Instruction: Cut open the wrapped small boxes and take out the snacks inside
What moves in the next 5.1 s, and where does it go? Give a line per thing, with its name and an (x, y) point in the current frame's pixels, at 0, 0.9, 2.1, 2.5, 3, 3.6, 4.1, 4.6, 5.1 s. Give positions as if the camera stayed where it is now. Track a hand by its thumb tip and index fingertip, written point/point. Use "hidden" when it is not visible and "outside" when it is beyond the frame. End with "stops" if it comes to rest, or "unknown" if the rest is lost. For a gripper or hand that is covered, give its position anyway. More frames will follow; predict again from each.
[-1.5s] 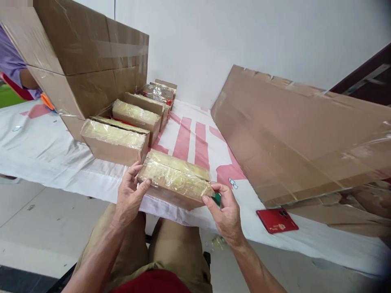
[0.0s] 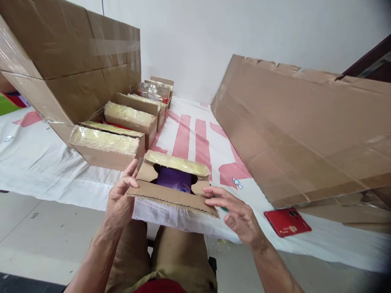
small taped cardboard box: (174, 184) (174, 183) (173, 181) (177, 177) (178, 180) (178, 180) (179, 179) (179, 175) (179, 175)
purple soft packet: (175, 180) (175, 180) (175, 180) (175, 180) (175, 180) (170, 180) (180, 177) (180, 194) hidden
left hand: (141, 186)/(135, 190) (141, 194)/(140, 203) (137, 145)/(120, 133) (162, 194)/(166, 185) (161, 196)/(162, 188) (156, 193)/(162, 190) (156, 190)/(163, 189) (125, 180)/(147, 159) (113, 215)/(101, 123)
right hand: (219, 213)/(205, 203) (189, 175)/(188, 167) (190, 172)/(188, 163) (181, 184)/(187, 190) (208, 180)/(207, 182) (185, 183)/(185, 186) (194, 166)/(195, 172) (219, 164)/(210, 179) unknown

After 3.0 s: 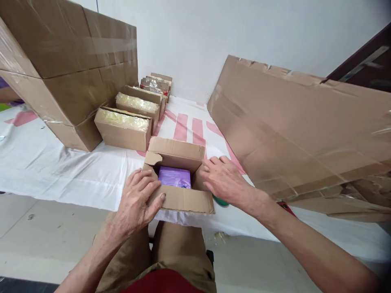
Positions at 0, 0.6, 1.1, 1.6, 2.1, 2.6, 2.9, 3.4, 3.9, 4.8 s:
purple soft packet: (175, 177) (170, 177) (181, 174) (186, 187) hidden hidden (11, 180) (120, 147) (116, 144) (122, 146)
left hand: (161, 192)/(163, 186) (157, 190)/(163, 187) (156, 187)/(164, 186) (131, 177)/(149, 157) (128, 206)/(110, 125) unknown
right hand: (205, 178)/(205, 179) (184, 180)/(183, 183) (192, 164)/(194, 170) (218, 161)/(209, 175) (215, 236)/(188, 136) unknown

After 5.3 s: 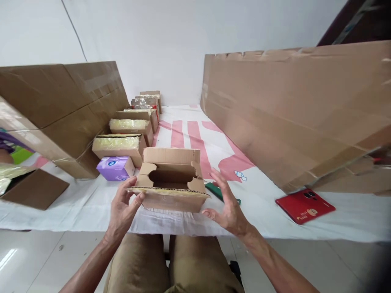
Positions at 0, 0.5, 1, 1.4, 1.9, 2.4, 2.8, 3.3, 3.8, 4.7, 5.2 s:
small taped cardboard box: (171, 181) (121, 200) (102, 180) (102, 180) (110, 171) (118, 153) (113, 154) stops
small taped cardboard box: (27, 186) (27, 186) (27, 186) (27, 186) (27, 186) (27, 186) (27, 186) (27, 186) (27, 186) (96, 208) (164, 186)
left hand: (143, 192)/(136, 179) (86, 223)/(83, 206) (81, 199)/(76, 195) (114, 203)/(106, 197) (127, 186)/(118, 186) (134, 165)/(124, 164) (135, 189)/(132, 182) (20, 188)/(7, 182) outside (37, 213)/(44, 209) (131, 205)/(127, 193)
right hand: (203, 209)/(212, 173) (155, 217)/(158, 183) (138, 202)/(137, 181) (137, 208)/(136, 186) (140, 205)/(141, 183) (143, 203)/(140, 185) (145, 199)/(141, 184) (144, 194)/(141, 190) (147, 194)/(146, 192) (136, 194)/(135, 189) (200, 178)/(191, 171)

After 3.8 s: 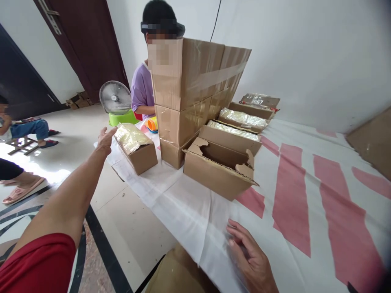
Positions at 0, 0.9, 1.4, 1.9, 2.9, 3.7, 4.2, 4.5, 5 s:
green utility knife: (353, 288) (353, 288) (353, 288) (353, 288) outside outside outside outside outside
small taped cardboard box: (136, 147) (180, 221) (297, 278) (295, 273) (311, 284) (300, 278) stops
left hand: (118, 127)/(112, 128) (149, 204)/(143, 188) outside/(230, 240) (241, 263)/(225, 225) (257, 244)/(260, 219) (253, 235)/(253, 211) unknown
right hand: (231, 240)/(225, 231) (243, 253)/(228, 231) outside outside unknown

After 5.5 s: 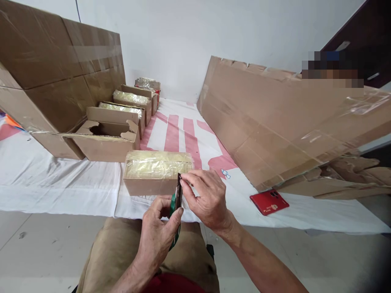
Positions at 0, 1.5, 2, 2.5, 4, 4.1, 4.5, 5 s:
green utility knife: (176, 212) (187, 222) (188, 232) (186, 236) (185, 222) (184, 218) (190, 176) (163, 161)
left hand: (178, 207)/(177, 208) (195, 222)/(186, 224) (198, 231)/(184, 228) (197, 237)/(182, 232) (187, 223)/(182, 216) (178, 218)/(174, 203) (134, 163)/(133, 157) (133, 170)/(135, 158)
right hand: (185, 177)/(181, 179) (233, 181)/(230, 183) (275, 221)/(269, 220) (265, 220)/(259, 223) (187, 234)/(175, 224) (187, 228)/(176, 222) (191, 181)/(189, 184) (166, 162)/(168, 163)

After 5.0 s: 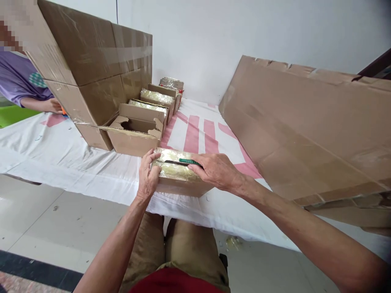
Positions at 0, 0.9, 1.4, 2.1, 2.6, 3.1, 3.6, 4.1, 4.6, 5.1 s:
green utility knife: (188, 163) (171, 161) (216, 165) (222, 188) (233, 196) stops
white and teal printed packet: hidden hidden hidden hidden (181, 173) (181, 173) (181, 173) (181, 173) (173, 173) (175, 168)
left hand: (157, 167)/(160, 156) (157, 169)/(159, 155) (157, 168)/(159, 156) (157, 170)/(151, 161) (143, 173)/(151, 177) (156, 180)/(164, 177) (161, 180)/(172, 181) (162, 176)/(166, 175) (159, 179)/(158, 164) (159, 179)/(156, 161)
right hand: (191, 164)/(192, 165) (181, 161)/(182, 165) (224, 164)/(225, 171) (226, 191)/(224, 187) (227, 185)/(218, 190) (191, 171)/(185, 159) (191, 161)/(187, 150) (204, 158)/(195, 158) (180, 185)/(168, 165) (183, 173)/(174, 161)

